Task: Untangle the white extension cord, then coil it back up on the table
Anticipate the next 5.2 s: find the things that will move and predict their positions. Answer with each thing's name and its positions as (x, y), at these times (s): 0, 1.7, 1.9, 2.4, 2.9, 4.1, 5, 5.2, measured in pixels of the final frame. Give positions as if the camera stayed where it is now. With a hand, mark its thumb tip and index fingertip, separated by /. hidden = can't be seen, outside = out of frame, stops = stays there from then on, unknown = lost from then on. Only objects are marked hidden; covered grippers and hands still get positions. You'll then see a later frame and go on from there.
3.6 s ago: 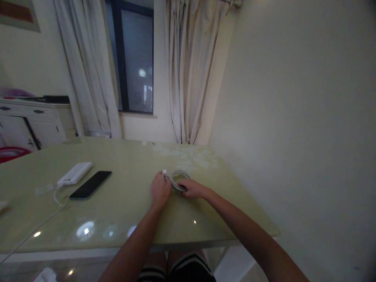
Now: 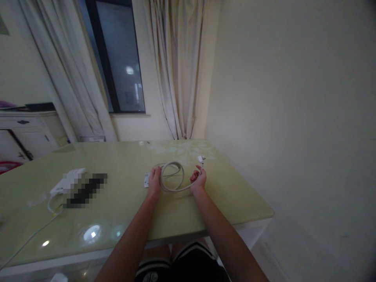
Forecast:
white extension cord: (173, 175) (170, 174) (172, 172) (177, 168) (177, 169) (166, 170) (161, 161) (159, 162)
left hand: (159, 167)/(162, 169) (154, 169)/(154, 167) (146, 171)/(144, 169) (161, 172)/(160, 167) (179, 184)/(180, 185) (165, 169)/(162, 167) (145, 120)/(144, 121) (140, 120)/(139, 124)
right hand: (201, 168)/(198, 167) (166, 184)/(161, 180) (174, 179)/(170, 176) (183, 167)/(180, 171) (180, 169)/(180, 167) (169, 179)/(164, 171) (194, 162)/(193, 158) (187, 164)/(186, 161)

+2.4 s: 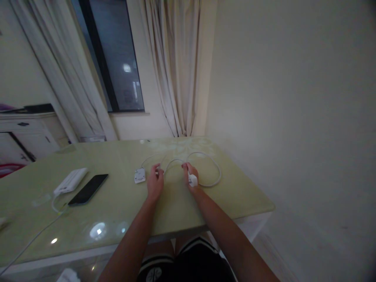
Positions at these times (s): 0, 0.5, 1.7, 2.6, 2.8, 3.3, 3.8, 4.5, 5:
white extension cord: (177, 164) (178, 165) (166, 168) (161, 158) (159, 159) (160, 155) (170, 155) (167, 169) (170, 166)
left hand: (162, 169)/(160, 165) (180, 180)/(181, 182) (165, 166)/(163, 164) (143, 117)/(142, 119) (139, 117)/(138, 122) (122, 120)/(125, 115) (130, 149)/(132, 155) (136, 184)/(143, 167) (152, 181)/(153, 164)
right hand: (184, 164)/(181, 168) (181, 166)/(181, 163) (170, 176)/(165, 168) (195, 158)/(193, 155) (188, 161)/(186, 158) (179, 164)/(181, 165) (200, 154)/(202, 156) (182, 164)/(182, 164) (181, 165)/(180, 163)

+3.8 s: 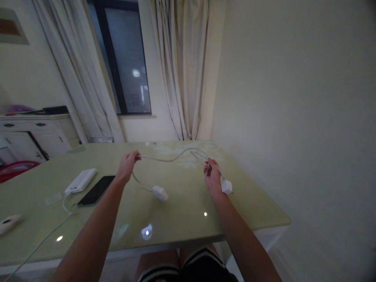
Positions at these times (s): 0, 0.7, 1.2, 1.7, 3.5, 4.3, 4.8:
white extension cord: (178, 159) (174, 173) (176, 170) (177, 169) (181, 160) (180, 164) (181, 166)
left hand: (139, 151)/(140, 158) (143, 187)/(151, 170) (158, 184)/(160, 167) (157, 181)/(158, 181) (137, 159)/(140, 160) (171, 175)/(166, 184) (178, 175)/(177, 181)
right hand: (208, 159)/(210, 161) (189, 168)/(189, 169) (188, 170)/(187, 167) (191, 168)/(188, 165) (219, 110)/(220, 108) (182, 163)/(183, 170) (176, 175)/(177, 182)

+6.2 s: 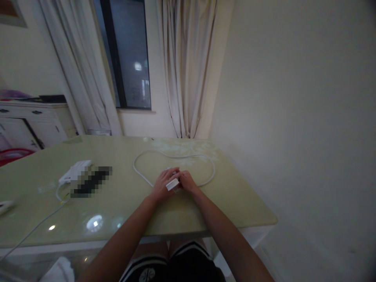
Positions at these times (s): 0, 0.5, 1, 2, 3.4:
white extension cord: (174, 168) (172, 168) (170, 170) (170, 170) (172, 184)
left hand: (178, 183)/(182, 174) (173, 177)/(175, 173) (156, 166)/(157, 169) (161, 167)/(167, 171) unknown
right hand: (176, 171)/(177, 183) (172, 176)/(173, 179) (177, 173)/(174, 172) (172, 175)/(172, 174) (205, 176)/(203, 173)

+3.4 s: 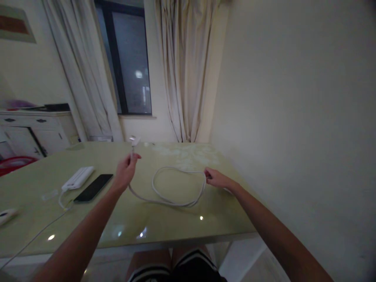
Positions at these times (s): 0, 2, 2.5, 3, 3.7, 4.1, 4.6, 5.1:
white extension cord: (173, 188) hidden (166, 167) (171, 171) (170, 176) (166, 176) (167, 173) (171, 170)

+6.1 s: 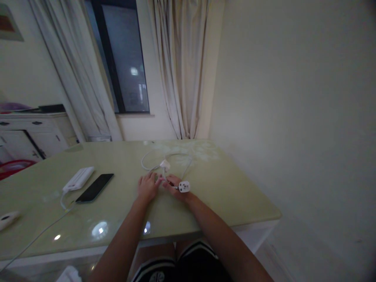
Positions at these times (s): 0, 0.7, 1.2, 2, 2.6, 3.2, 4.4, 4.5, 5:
left hand: (158, 177)/(157, 175) (166, 172)/(168, 176) (162, 172)/(163, 172) (172, 180)/(167, 178) (175, 185)/(169, 179) (176, 185)/(168, 179) (173, 181)/(166, 179) (171, 178)/(163, 179) (165, 173)/(158, 177)

